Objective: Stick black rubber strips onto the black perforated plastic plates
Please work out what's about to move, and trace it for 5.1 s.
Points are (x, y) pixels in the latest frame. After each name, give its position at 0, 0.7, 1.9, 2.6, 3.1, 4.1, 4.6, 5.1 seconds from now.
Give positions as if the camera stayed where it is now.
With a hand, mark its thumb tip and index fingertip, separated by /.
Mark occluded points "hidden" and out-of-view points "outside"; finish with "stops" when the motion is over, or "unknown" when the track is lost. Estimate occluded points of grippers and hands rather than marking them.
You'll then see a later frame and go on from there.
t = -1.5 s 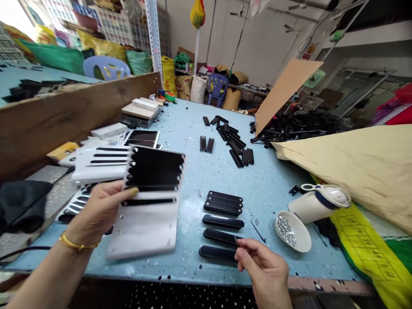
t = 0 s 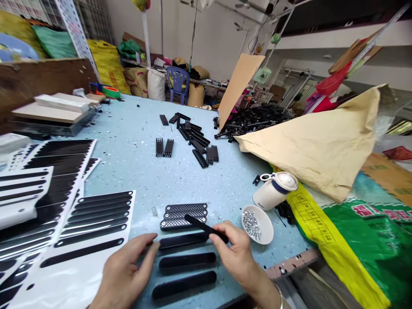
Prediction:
white backing sheet with black strips: (87, 249) (87, 249) (87, 249) (87, 249) (87, 249) (87, 249) (87, 249) outside
black rubber strip: (205, 227) (202, 221) (183, 238) (180, 238) (182, 237) (188, 235) (183, 243) (186, 244)
black perforated plastic plate: (182, 224) (183, 225) (182, 240) (180, 240) (182, 239) (188, 238) (183, 245) (186, 246)
black perforated plastic plate: (184, 241) (183, 260) stops
left hand: (157, 245)/(158, 237) (159, 231)/(160, 223) (159, 241)/(164, 237) (159, 240)/(165, 229) (161, 239)/(169, 235) (161, 239)/(167, 236) (108, 279)/(123, 257) outside
right hand: (213, 235)/(211, 234) (208, 222)/(205, 220) (194, 234)/(189, 230) (193, 234)/(189, 231) (192, 233)/(188, 229) (210, 223)/(205, 225) (194, 248)/(186, 254) outside

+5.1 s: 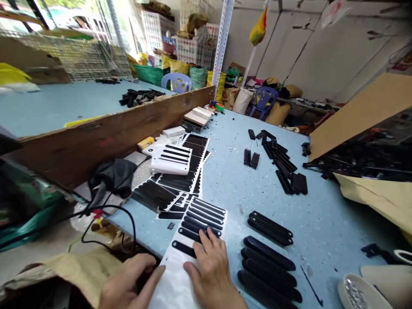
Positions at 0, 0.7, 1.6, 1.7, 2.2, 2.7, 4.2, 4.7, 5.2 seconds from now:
white backing sheet with black strips: (192, 245) (193, 279) (200, 209) (204, 200) stops
black rubber strip: hidden hidden (278, 260) (286, 275) (279, 269) (304, 248) (268, 230) stops
black perforated plastic plate: (269, 232) (269, 232) (269, 232) (269, 232) (269, 232) (269, 232) (262, 237) stops
left hand: (165, 269)/(160, 268) (191, 268)/(196, 265) (201, 185)/(203, 180) (200, 190)/(200, 179) (269, 258)/(261, 267) (256, 226)/(251, 218) (252, 225)/(255, 225) stops
right hand: (192, 259)/(191, 245) (195, 268)/(190, 256) (277, 265)/(278, 254) (274, 275)/(275, 264) (289, 291)/(288, 275) (316, 263)/(310, 257) (286, 242)/(281, 235) (284, 241)/(278, 237) (283, 241)/(277, 236)

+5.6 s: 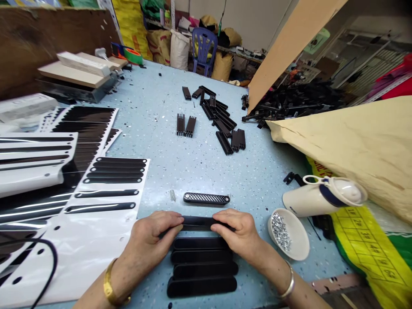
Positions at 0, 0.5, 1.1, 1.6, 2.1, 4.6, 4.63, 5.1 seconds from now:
white backing sheet with black strips: (95, 221) (95, 221) (95, 221) (95, 221) (95, 221) (95, 221) (95, 221) outside
black rubber strip: (198, 221) (199, 222) (199, 222) (204, 220) (217, 222) (203, 228) stops
black rubber strip: hidden hidden hidden hidden hidden (84, 275) (84, 275) (77, 305)
black perforated plastic plate: (198, 225) (199, 225) (199, 225) (204, 223) (217, 225) (203, 230) stops
left hand: (179, 225)/(187, 223) (180, 223)/(187, 223) (179, 223)/(186, 223) (179, 223)/(185, 218) (205, 231)/(217, 231) unknown
right hand: (213, 224)/(209, 221) (215, 224)/(209, 219) (218, 226)/(211, 216) (237, 212)/(231, 211) (232, 231)/(227, 216) (215, 247)/(205, 243) (196, 268)/(184, 264) outside

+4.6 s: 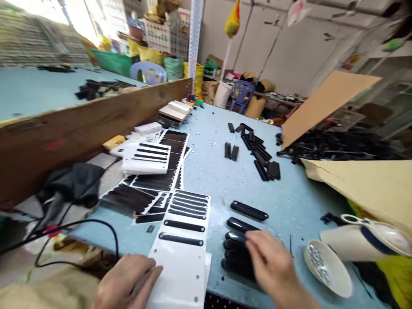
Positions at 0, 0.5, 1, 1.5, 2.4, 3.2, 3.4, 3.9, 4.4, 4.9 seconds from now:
white backing sheet with black strips: (182, 242) (178, 250) (167, 290) (173, 299) (180, 295) (187, 109) (181, 191) (179, 195) stops
black rubber strip: (184, 226) (180, 242) (159, 303) (174, 277) (181, 276) (278, 261) (277, 272) (243, 264) (251, 245) (272, 223)
right hand: (254, 243)/(245, 238) (174, 270)/(162, 268) outside (182, 281)/(171, 277) (187, 274)/(175, 273) (287, 266)/(277, 254) (281, 278)/(276, 269) (241, 266)/(239, 257) (268, 261)/(264, 249) (280, 230)/(277, 227)

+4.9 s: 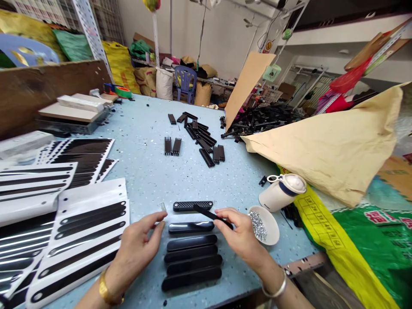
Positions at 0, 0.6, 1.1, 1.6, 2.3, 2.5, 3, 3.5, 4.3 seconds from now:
black rubber strip: (212, 215) (204, 203) (192, 213) (186, 213) (185, 215) (185, 215) (186, 213) (186, 213) (200, 222)
black perforated plastic plate: (192, 206) (191, 207) (188, 217) (187, 218) (186, 219) (186, 219) (187, 218) (187, 218) (200, 224)
left hand: (165, 223)/(169, 217) (173, 213)/(175, 201) (168, 221)/(173, 212) (169, 219)/(173, 214) (169, 218)/(173, 213) (169, 218)/(174, 211) (170, 218)/(177, 215) (171, 217)/(177, 215) (190, 217)/(189, 224)
right hand: (216, 222)/(213, 221) (212, 207)/(209, 204) (203, 214)/(199, 212) (197, 214)/(194, 215) (194, 215)/(193, 216) (194, 216)/(192, 215) (194, 215)/(191, 213) (197, 213)/(193, 211) (207, 214)/(205, 221)

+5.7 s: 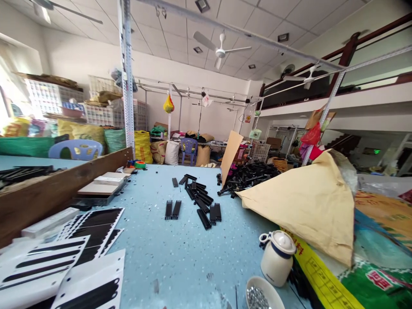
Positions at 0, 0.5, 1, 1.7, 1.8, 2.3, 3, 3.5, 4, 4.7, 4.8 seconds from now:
black rubber strip: hidden hidden (180, 296) (187, 283) hidden hidden hidden hidden hidden hidden hidden
black perforated plastic plate: hidden hidden (180, 299) (184, 297) (182, 299) (183, 300) (180, 304) (180, 304) (183, 280) outside outside
black perforated plastic plate: hidden hidden (180, 294) (186, 283) (186, 279) (187, 279) (187, 279) (187, 279) (185, 272) (184, 308) outside
black perforated plastic plate: hidden hidden (180, 287) (185, 262) (185, 262) (185, 262) (185, 262) (185, 262) (185, 260) (185, 295) (186, 299)
black perforated plastic plate: hidden hidden outside outside outside outside outside outside (181, 301) outside outside

